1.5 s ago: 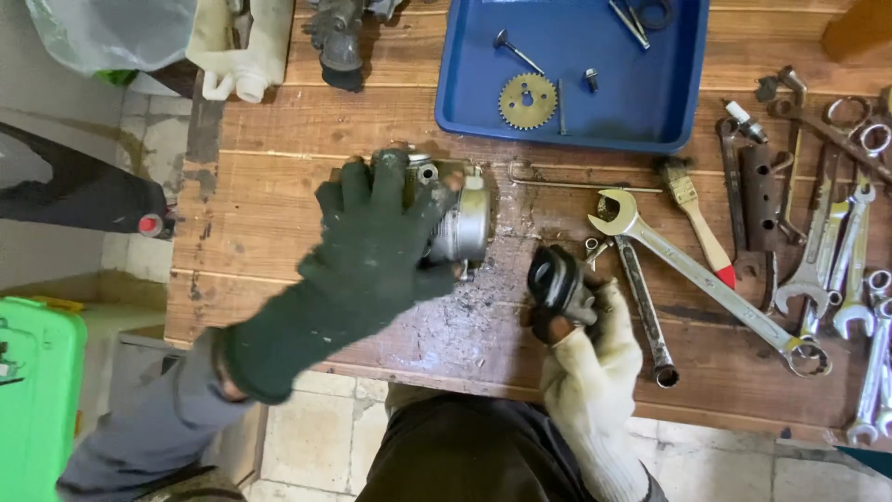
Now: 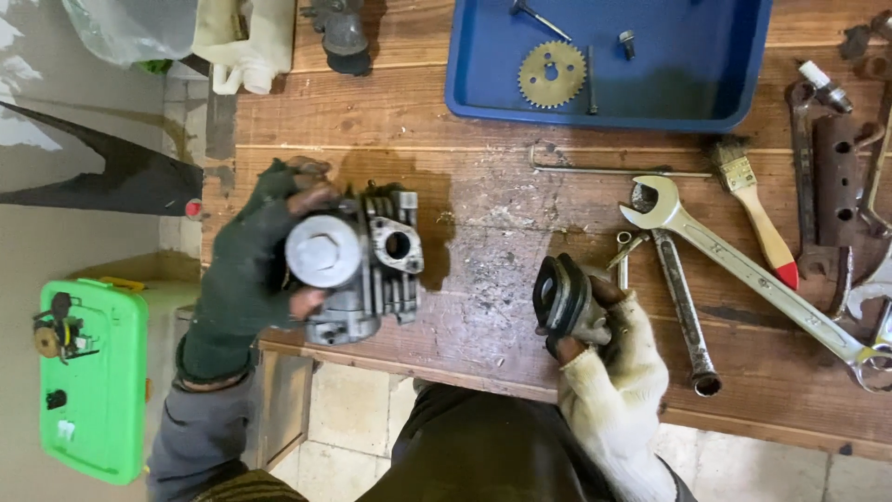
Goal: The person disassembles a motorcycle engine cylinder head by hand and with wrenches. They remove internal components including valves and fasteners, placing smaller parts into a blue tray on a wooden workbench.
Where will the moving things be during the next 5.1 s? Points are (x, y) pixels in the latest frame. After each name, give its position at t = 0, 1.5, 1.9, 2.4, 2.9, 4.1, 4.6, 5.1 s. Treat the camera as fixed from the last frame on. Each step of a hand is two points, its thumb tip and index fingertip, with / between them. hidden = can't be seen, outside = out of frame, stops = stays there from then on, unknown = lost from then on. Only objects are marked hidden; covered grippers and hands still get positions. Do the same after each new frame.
finned metal cylinder head: (357, 268) (374, 299) (323, 322) (367, 290) (364, 281) (365, 279) (383, 278) (380, 281)
intake manifold with black rubber collar: (573, 304) (527, 327) (443, 316) (421, 322) (420, 329) (428, 332) (432, 322) (436, 313)
long steel bolt: outside outside outside outside outside (497, 271) (475, 274) (501, 265)
left hand: (322, 296)/(326, 193) (364, 329)/(357, 241) (375, 393)/(331, 281) (413, 348)/(380, 249) (424, 345)/(378, 247) (427, 358)/(376, 259) (438, 336)/(392, 271) (435, 358)/(391, 244)
right hand: (566, 345)/(602, 282) (533, 346)/(543, 290) (471, 339)/(446, 279) (446, 347)/(432, 308) (657, 9)/outside (505, 336)/(512, 281) (465, 346)/(439, 294) (466, 290)/(467, 243)

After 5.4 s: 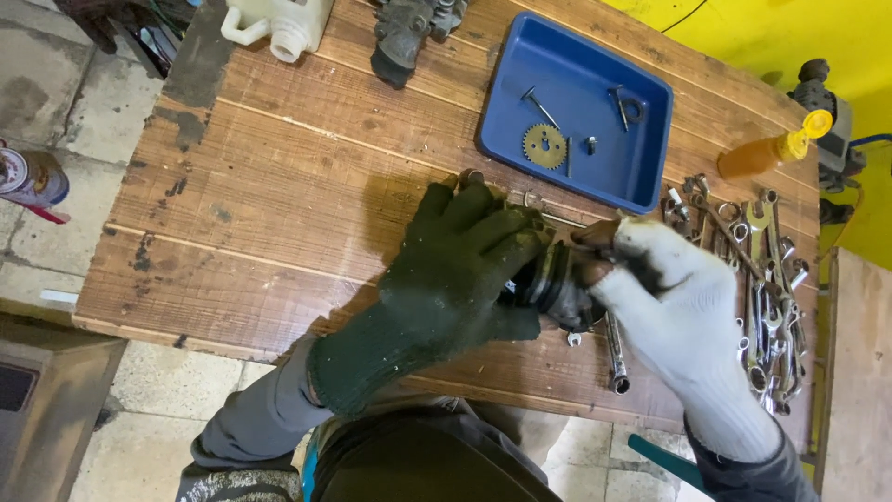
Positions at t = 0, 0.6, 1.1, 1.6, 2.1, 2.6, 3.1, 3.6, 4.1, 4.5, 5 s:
finned metal cylinder head: (510, 259) (506, 262) (503, 271) (500, 272) (499, 275) (501, 275) (503, 277) stops
intake manifold with black rubber collar: (566, 284) (564, 284) (560, 286) (547, 285) (537, 279) (534, 274) (527, 278) hidden hidden hidden hidden
long steel bolt: (591, 264) (597, 261) (592, 267) (571, 270) hidden hidden hidden hidden hidden hidden hidden
left hand: (553, 339)/(533, 234) (536, 329)/(531, 227) (540, 306)/(523, 230) (535, 307)/(528, 236) (533, 302)/(517, 248) (528, 309)/(527, 243) (528, 308)/(522, 253) (532, 302)/(525, 244) (542, 303)/(530, 239) (535, 306)/(526, 235) (542, 293)/(522, 254)
right hand: (590, 263)/(582, 249) (596, 273)/(605, 239) (601, 281)/(601, 245) (579, 281)/(582, 287) (549, 291)/(569, 262) (525, 296)/(565, 234) (520, 280)/(571, 257) (530, 274)/(558, 253) (527, 293)/(535, 234) (530, 256)/(552, 259) (509, 274)/(560, 257)

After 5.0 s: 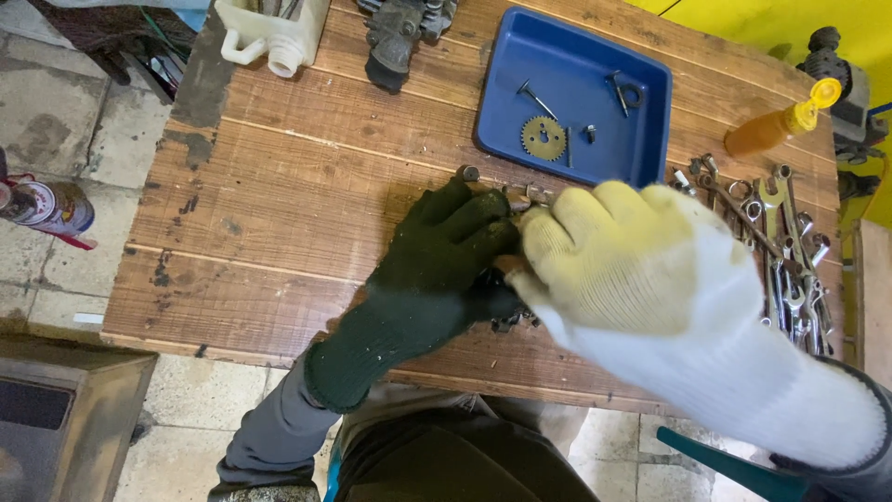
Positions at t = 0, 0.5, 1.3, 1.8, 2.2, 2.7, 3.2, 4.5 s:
finned metal cylinder head: (505, 265) (502, 262) (528, 248) (530, 244) (523, 261) (500, 286) (500, 290) (491, 289)
intake manifold with black rubber collar: hidden hidden (569, 278) (568, 278) (569, 281) (564, 278) (551, 277) (537, 273)
long steel bolt: (569, 146) (569, 146) (569, 146) (603, 152) (642, 158) (582, 317) hidden hidden
left hand: (539, 279)/(518, 242) (533, 263)/(529, 222) (536, 291)/(549, 218) (531, 277)/(547, 219) (530, 286)/(544, 225) (525, 296)/(537, 228) (524, 297)/(538, 233) (531, 296)/(503, 270)
right hand: (506, 263)/(557, 242) (528, 246)/(548, 250) (639, 106)/(632, 81) (588, 152)/(603, 171) (695, 186)/(664, 167) (640, 348)/(666, 347) (601, 311)/(561, 313) (592, 323)/(547, 312)

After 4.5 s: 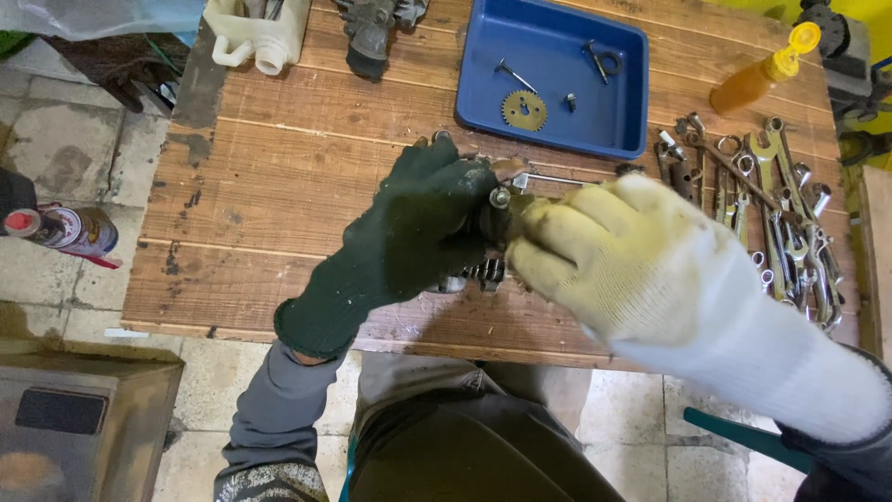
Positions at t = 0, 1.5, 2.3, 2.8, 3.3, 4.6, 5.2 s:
finned metal cylinder head: (468, 237) (468, 239) (468, 237) (468, 237) (468, 236) (468, 236) (475, 218)
intake manifold with black rubber collar: (510, 218) (504, 218) (505, 215) (508, 217) (512, 216) (512, 216) (516, 139)
long steel bolt: (499, 198) (502, 198) (499, 196) (500, 197) (502, 199) (495, 199) (476, 160)
left hand: (508, 242)/(476, 216) (511, 233)/(505, 202) (502, 238)/(521, 169) (504, 240)/(523, 166) (504, 233)/(523, 169) (508, 250)/(495, 207) (500, 196)/(460, 127)
right hand: (558, 251)/(516, 246) (521, 228)/(505, 245) (526, 219)/(508, 229) (525, 222)/(512, 230) (532, 232)/(514, 240) (542, 204)/(523, 228) (546, 200)/(551, 172)

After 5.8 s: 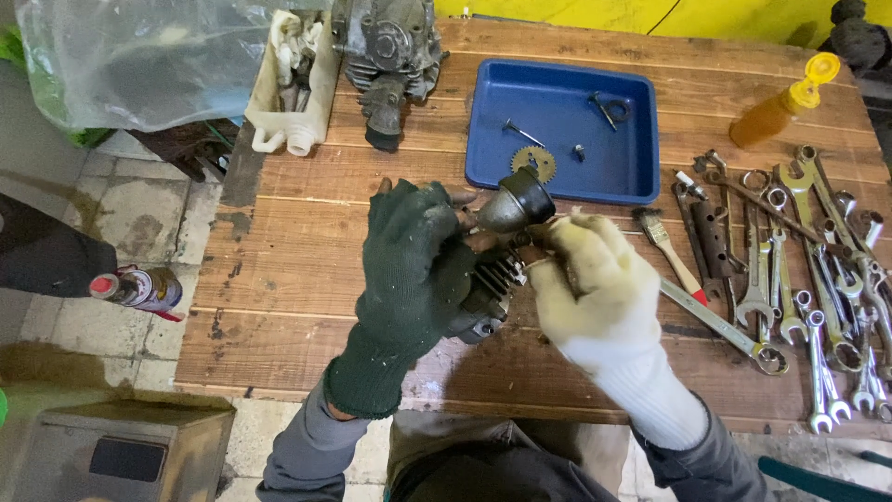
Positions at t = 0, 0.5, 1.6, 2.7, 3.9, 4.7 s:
left hand: (475, 233)/(461, 233) (469, 234)/(474, 232) (459, 239)/(488, 208) (464, 228)/(484, 225) (462, 237)/(481, 203) (463, 231)/(490, 224)
right hand: (539, 262)/(552, 229) (528, 240)/(542, 234) (529, 247)/(539, 228) (531, 244)/(539, 226) (521, 242)/(544, 235) (521, 241)/(546, 225)

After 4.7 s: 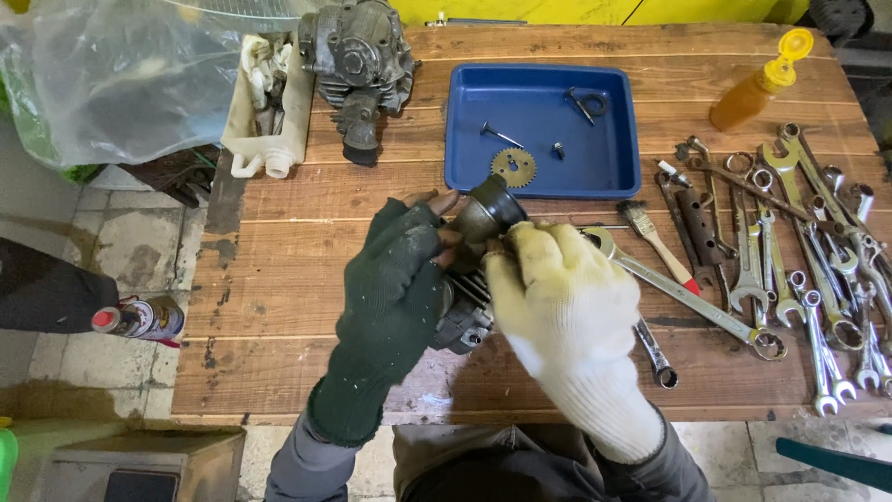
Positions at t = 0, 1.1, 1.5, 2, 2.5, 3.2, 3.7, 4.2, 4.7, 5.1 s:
finned metal cylinder head: (454, 301) (463, 297) (464, 296) (464, 296) (475, 289) (486, 285) (482, 286) (476, 287) (463, 295) (469, 293)
thin dark metal rod: hidden hidden hidden hidden (581, 299) (565, 313) (602, 278) (648, 236) stops
small silver combination wrench: hidden hidden hidden hidden (591, 304) (591, 304) (591, 304) (591, 304) (564, 297) (564, 259)
left hand: (434, 247)/(462, 236) (438, 246)/(461, 220) (438, 246)/(457, 237) (441, 248)/(459, 230) (443, 251)/(454, 222) (453, 250)/(448, 238) (446, 252)/(446, 232) (447, 254)/(451, 234) (443, 253)/(451, 225) (487, 263)/(462, 183)
right hand: (498, 250)/(523, 231) (504, 249)/(519, 235) (500, 246)/(520, 235) (502, 253)/(516, 237) (628, 241)/(634, 214) (598, 309)/(568, 289) (678, 244)/(677, 226) (632, 339)/(578, 314) (606, 318)/(553, 315) (581, 275)/(554, 248)

